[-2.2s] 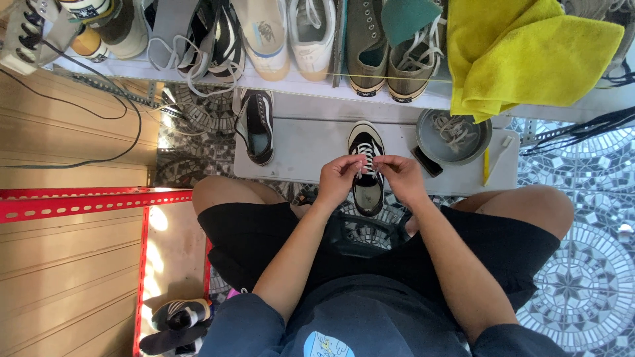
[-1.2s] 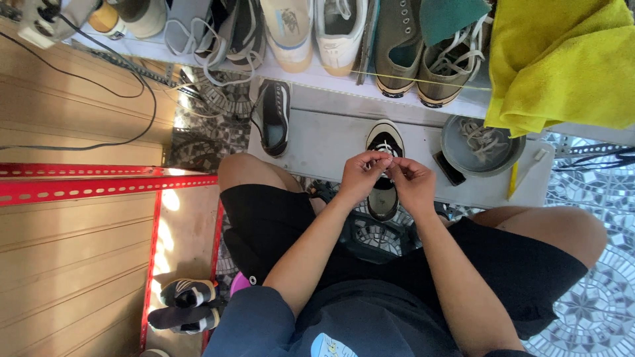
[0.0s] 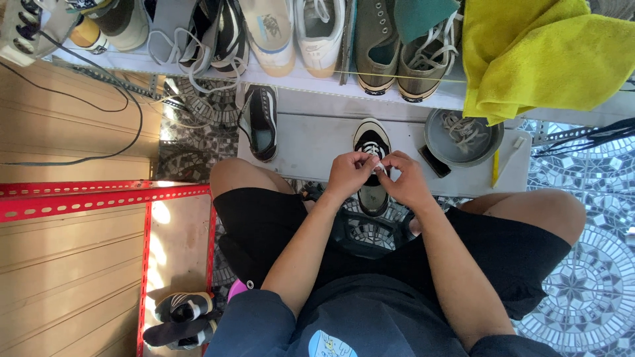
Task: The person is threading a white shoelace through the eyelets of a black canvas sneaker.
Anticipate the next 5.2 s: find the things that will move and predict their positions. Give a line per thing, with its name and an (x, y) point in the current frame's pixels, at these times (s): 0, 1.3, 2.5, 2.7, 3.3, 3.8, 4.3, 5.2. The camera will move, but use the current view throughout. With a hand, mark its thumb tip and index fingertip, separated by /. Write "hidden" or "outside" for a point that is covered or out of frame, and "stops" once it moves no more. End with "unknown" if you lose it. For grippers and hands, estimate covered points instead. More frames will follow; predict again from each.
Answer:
left hand: (375, 159)/(374, 162) (343, 170)/(345, 174) (361, 171)/(362, 179) (364, 166)/(366, 175) (369, 161)/(366, 166) (372, 164)/(369, 162) stops
right hand: (377, 170)/(379, 167) (400, 170)/(401, 171) (382, 171)/(383, 174) (381, 169)/(381, 172) (374, 168)/(375, 169) stops

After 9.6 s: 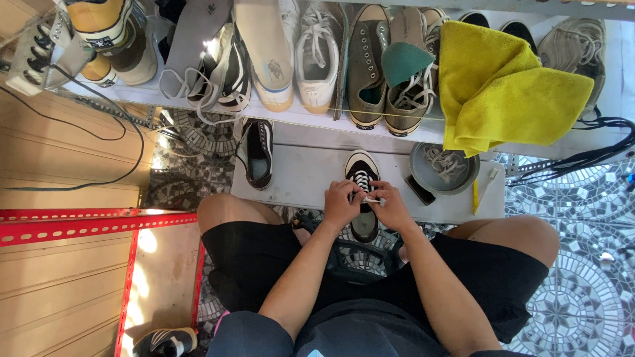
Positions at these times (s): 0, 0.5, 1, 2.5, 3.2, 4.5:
left hand: (366, 191)/(361, 195) (362, 189)/(359, 198) (361, 188)/(359, 199) (357, 193)/(357, 195) stops

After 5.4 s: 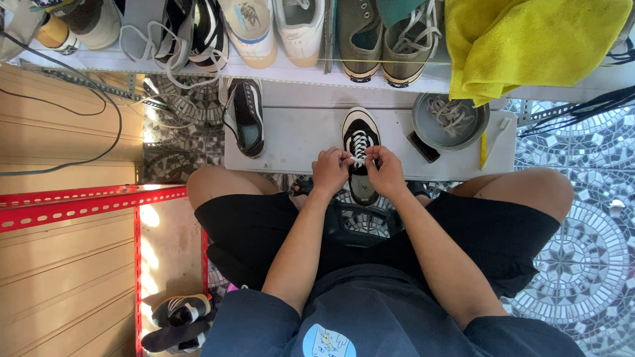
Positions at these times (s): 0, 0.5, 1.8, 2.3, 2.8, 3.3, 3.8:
left hand: (354, 158)/(350, 161) (356, 160)/(354, 160) (354, 160)/(353, 160) (349, 156)/(349, 160) (345, 158)/(352, 162) (353, 174)/(342, 145) (346, 166)/(337, 146)
right hand: (369, 161)/(365, 154) (371, 159)/(366, 154) (368, 163)/(363, 154) (370, 159)/(366, 152) (371, 159)/(367, 154) (371, 170)/(382, 149) (378, 163)/(381, 146)

